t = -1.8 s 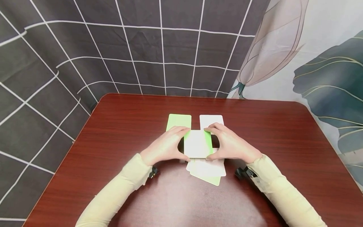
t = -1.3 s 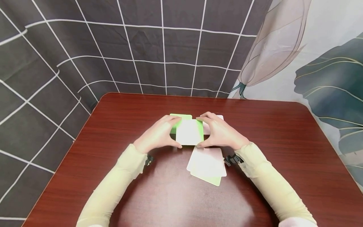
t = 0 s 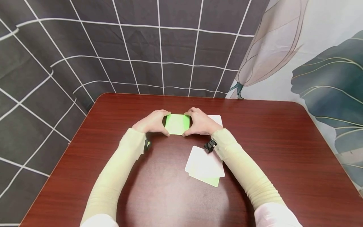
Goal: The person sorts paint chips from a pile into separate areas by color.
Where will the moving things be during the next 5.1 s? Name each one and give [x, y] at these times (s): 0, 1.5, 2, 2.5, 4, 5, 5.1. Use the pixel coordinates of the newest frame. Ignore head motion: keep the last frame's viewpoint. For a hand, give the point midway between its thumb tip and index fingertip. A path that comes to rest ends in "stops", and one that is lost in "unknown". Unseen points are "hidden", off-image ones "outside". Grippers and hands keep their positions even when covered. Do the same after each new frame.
left hand: [172, 124] [184, 127] [195, 140] [202, 150] [206, 164] stops
right hand: [186, 125] [195, 121] [205, 129] [215, 139] [218, 164] stops

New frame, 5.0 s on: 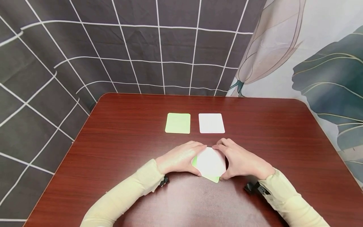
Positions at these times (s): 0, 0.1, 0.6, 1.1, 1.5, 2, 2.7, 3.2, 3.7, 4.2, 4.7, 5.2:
pale pink square paint chip: [210, 162] [210, 162] [211, 163] [212, 163] [212, 163] [212, 160] [214, 138] [215, 120] [215, 117] [213, 122] stops
left hand: [206, 161] [206, 161] [207, 162] [208, 160] [208, 162] [208, 159] [208, 139] [211, 120] [210, 116] [210, 121] stops
right hand: [219, 164] [219, 164] [219, 162] [221, 165] [220, 166] [220, 161] [225, 140] [227, 120] [226, 117] [224, 121] stops

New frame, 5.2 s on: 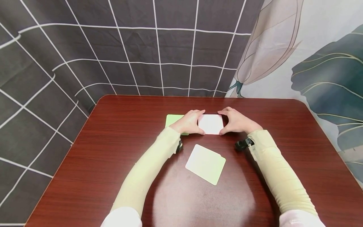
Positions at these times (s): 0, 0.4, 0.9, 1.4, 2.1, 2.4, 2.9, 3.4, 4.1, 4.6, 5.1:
green square paint chip: [208, 167] [208, 167] [208, 167] [208, 166] [207, 160] [208, 160] [208, 157] [203, 151] [190, 132] [181, 116] [178, 120]
left hand: [208, 121] [209, 124] [207, 153] [205, 163] [205, 159] [205, 159] [205, 157] [199, 152] [187, 131] [176, 115] [173, 120]
right hand: [221, 122] [221, 120] [221, 132] [221, 145] [219, 162] [219, 162] [217, 161] [212, 155] [202, 132] [192, 116] [186, 120]

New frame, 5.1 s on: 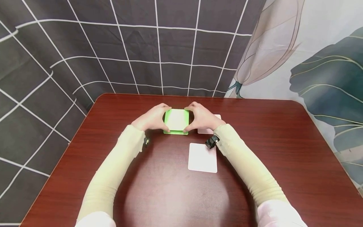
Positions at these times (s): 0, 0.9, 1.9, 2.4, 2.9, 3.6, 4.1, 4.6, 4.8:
left hand: [172, 119] [173, 122] [184, 128] [192, 137] [197, 149] [197, 156] stops
right hand: [186, 120] [186, 124] [195, 123] [203, 129] [208, 139] [211, 157] [212, 159] stops

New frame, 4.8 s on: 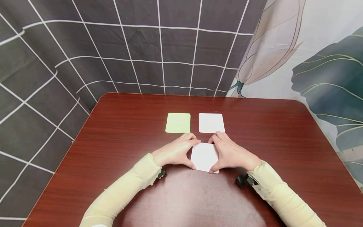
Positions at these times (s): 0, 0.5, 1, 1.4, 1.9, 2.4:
pale pink square paint chip: [205, 157] [207, 151] [212, 132] [215, 118] [215, 121] [213, 123]
left hand: [200, 156] [202, 152] [206, 134] [210, 118] [210, 120] [209, 123]
right hand: [213, 160] [214, 153] [221, 133] [225, 119] [225, 120] [223, 123]

